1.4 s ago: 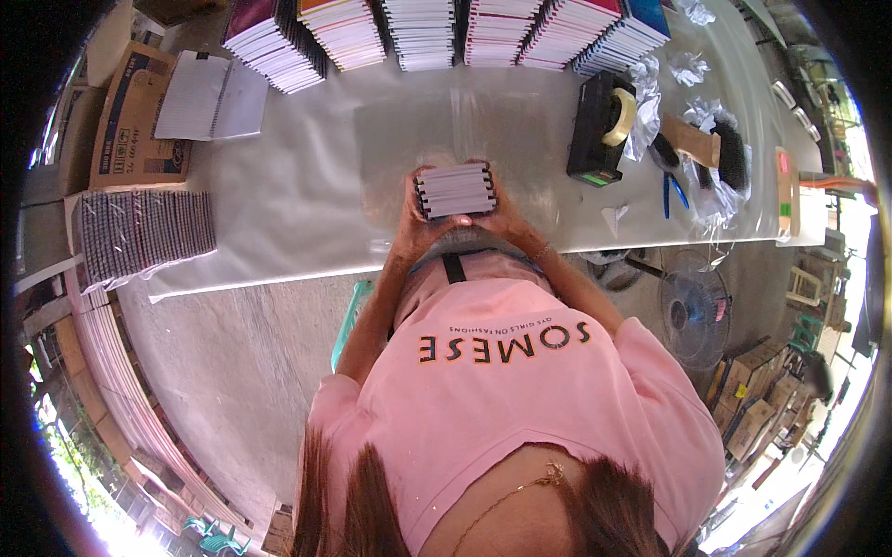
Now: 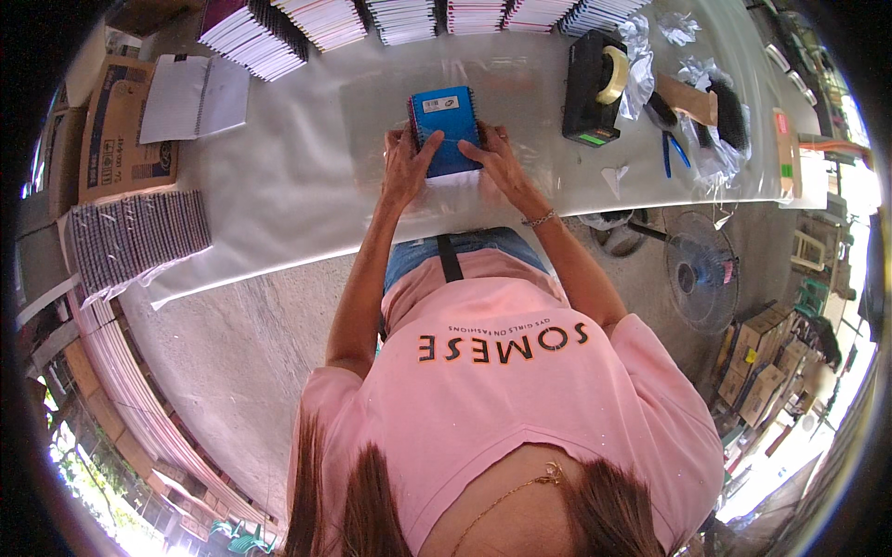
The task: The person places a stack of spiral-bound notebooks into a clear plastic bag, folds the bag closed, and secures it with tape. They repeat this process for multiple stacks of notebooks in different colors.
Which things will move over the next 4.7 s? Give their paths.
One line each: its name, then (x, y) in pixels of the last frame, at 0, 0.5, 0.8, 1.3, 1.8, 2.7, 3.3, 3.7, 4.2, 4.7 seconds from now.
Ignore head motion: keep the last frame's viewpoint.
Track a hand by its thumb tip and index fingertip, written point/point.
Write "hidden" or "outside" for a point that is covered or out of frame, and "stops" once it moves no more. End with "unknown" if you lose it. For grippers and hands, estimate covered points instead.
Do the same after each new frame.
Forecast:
clear plastic wrap: (449, 132) (447, 141) (445, 146) (443, 150) (443, 148) (442, 142) (448, 141) (451, 144) (449, 141) (439, 124)
left hand: (441, 137)/(424, 126) (407, 178)/(378, 152) unknown
right hand: (457, 146)/(471, 126) (506, 168)/(536, 141) (506, 173)/(535, 144) (478, 187)/(490, 151) (475, 182)/(486, 153) (525, 176)/(539, 159) (536, 169)/(533, 163) (523, 138)/(526, 131) (506, 124)/(500, 107) (496, 117)/(495, 125)

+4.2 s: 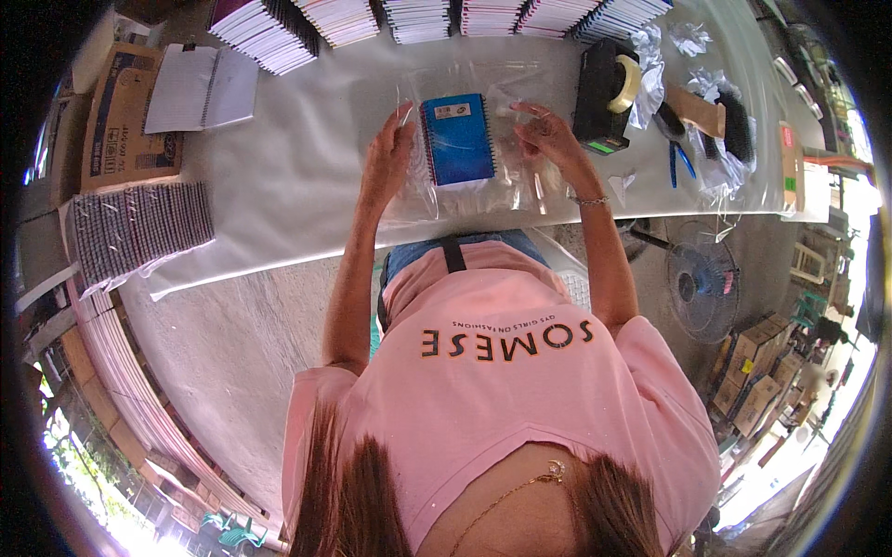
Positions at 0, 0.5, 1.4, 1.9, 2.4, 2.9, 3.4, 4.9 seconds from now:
left hand: (410, 126)/(409, 110) (421, 122)/(415, 127) (448, 130)/(444, 134) (431, 159)/(441, 130) (460, 173)/(451, 114) (472, 175)/(459, 117) unknown
right hand: (515, 128)/(510, 110) (506, 120)/(504, 128) (466, 130)/(478, 130) (466, 125)/(474, 118) (472, 122)/(480, 123) (471, 124)/(478, 126) (484, 147)/(476, 127) (627, 136)/(618, 140)

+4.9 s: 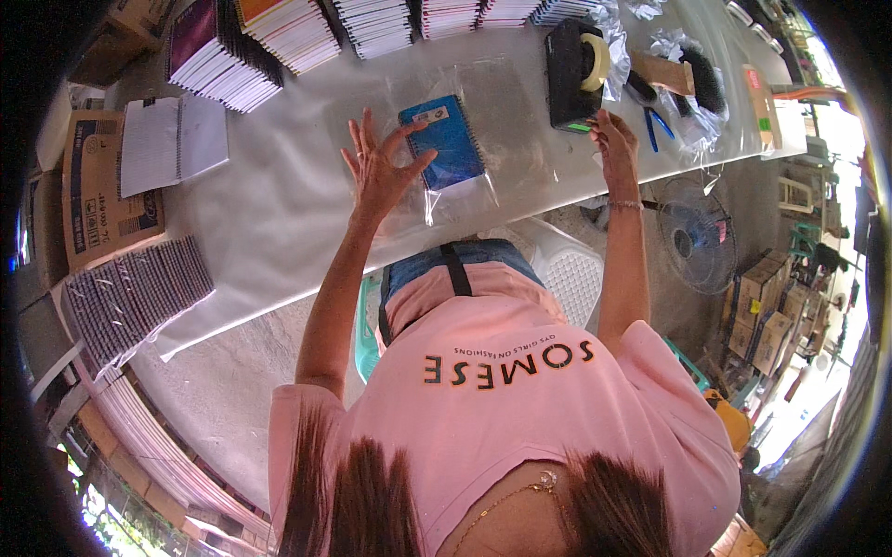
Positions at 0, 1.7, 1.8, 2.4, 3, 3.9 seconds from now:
left hand: (434, 158)/(418, 126) (425, 159)/(398, 136) (421, 144)/(393, 130) (438, 172)/(385, 117) (438, 182)/(433, 163) (441, 181)/(377, 157)
right hand: (603, 112)/(594, 116) (434, 130)/(455, 119) (445, 115)/(463, 111) (463, 165)/(463, 95) (473, 154)/(470, 138) (473, 182)/(483, 131)

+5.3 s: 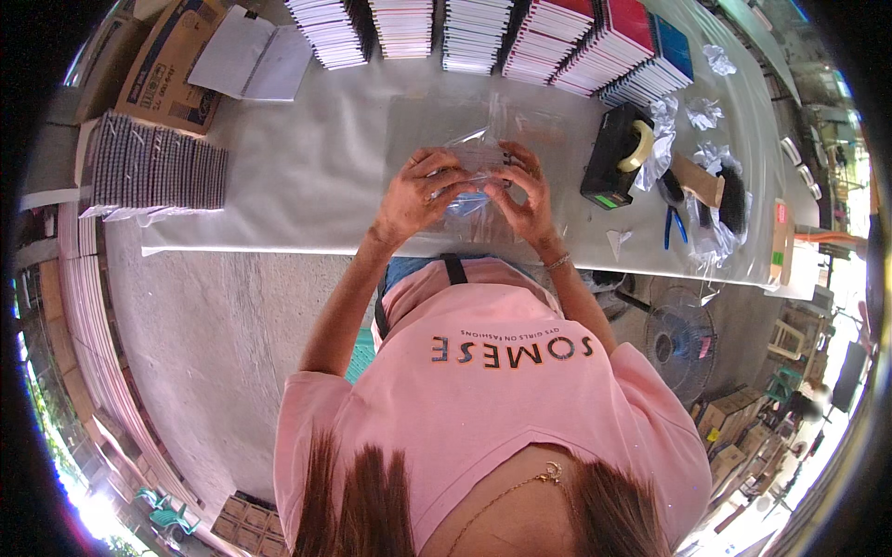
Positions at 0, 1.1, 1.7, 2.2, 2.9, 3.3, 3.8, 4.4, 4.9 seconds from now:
left hand: (463, 192)/(465, 177) (468, 167)/(470, 151) (471, 164)/(479, 154) (486, 183)/(488, 168) (465, 181)/(478, 147) (467, 174)/(477, 159) (468, 172)/(473, 162) (454, 184)/(467, 174) (463, 192)/(472, 184)
right hand: (486, 188)/(487, 171) (495, 161)/(487, 152) (478, 194)/(484, 157) (479, 195)/(483, 158) (484, 187)/(483, 158) (491, 179)/(484, 159) (488, 191)/(483, 162) (489, 194)/(482, 173) (492, 205)/(482, 187)

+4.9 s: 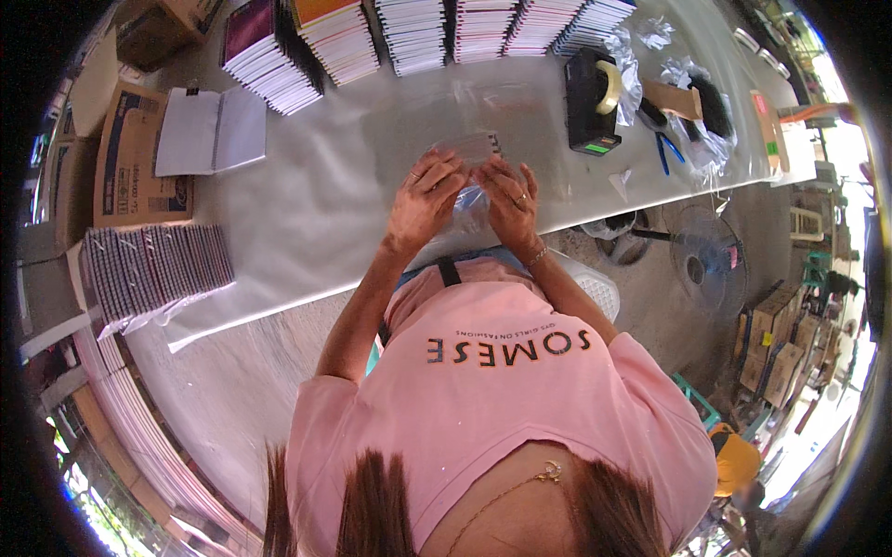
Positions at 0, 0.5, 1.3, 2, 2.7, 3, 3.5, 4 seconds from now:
stack of spiral notebooks with blue cover: (467, 164) (469, 161) (468, 163) (467, 165) (468, 166) (478, 127) (487, 159) (488, 156)
clear plastic wrap: (467, 164) (468, 161) (468, 163) (467, 165) (468, 166) (486, 128) (487, 156) (491, 151)
piece of clear tape: hidden hidden (620, 176) (466, 169) hidden hidden hidden hidden
left hand: (459, 187)/(465, 176) (457, 184)/(470, 175) (459, 185)/(465, 184) (459, 191)/(467, 174) (491, 186)/(492, 127) (469, 149)/(439, 83) (475, 180)/(484, 140) (481, 180)/(472, 166)
right hand: (491, 189)/(475, 175) (616, 123)/(607, 125) (612, 183)/(611, 186) (476, 172)/(483, 185) (460, 224)/(454, 231) (479, 167)/(468, 148) (512, 175)/(508, 129) (531, 150)/(528, 134)

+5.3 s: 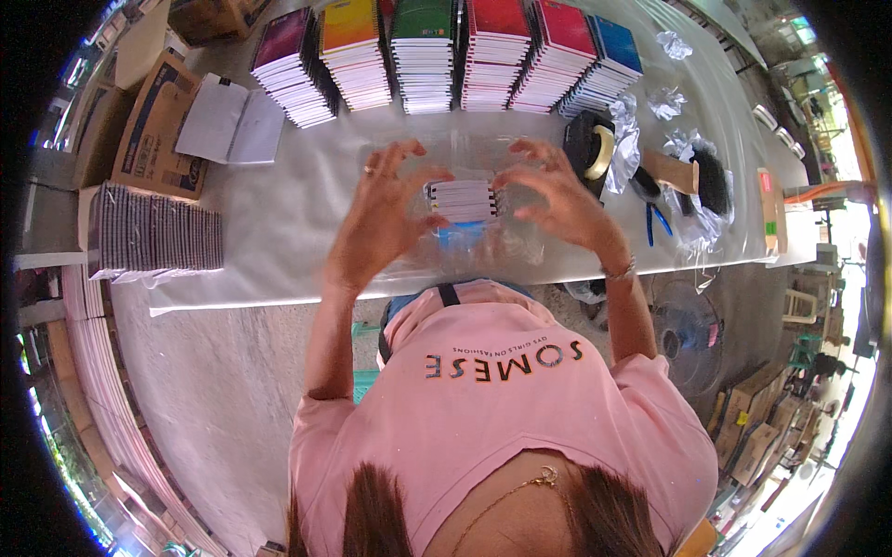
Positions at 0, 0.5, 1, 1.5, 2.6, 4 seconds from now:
left hand: (435, 214)/(441, 181) (454, 233)/(447, 221) (446, 218)/(441, 207) (453, 234)/(431, 203) (454, 232)/(440, 207) (458, 196)/(451, 179)
right hand: (519, 202)/(509, 189) (469, 221)/(479, 213) (484, 210)/(493, 206) (487, 242)/(494, 204) (486, 236)/(488, 201) (467, 203)/(459, 184)

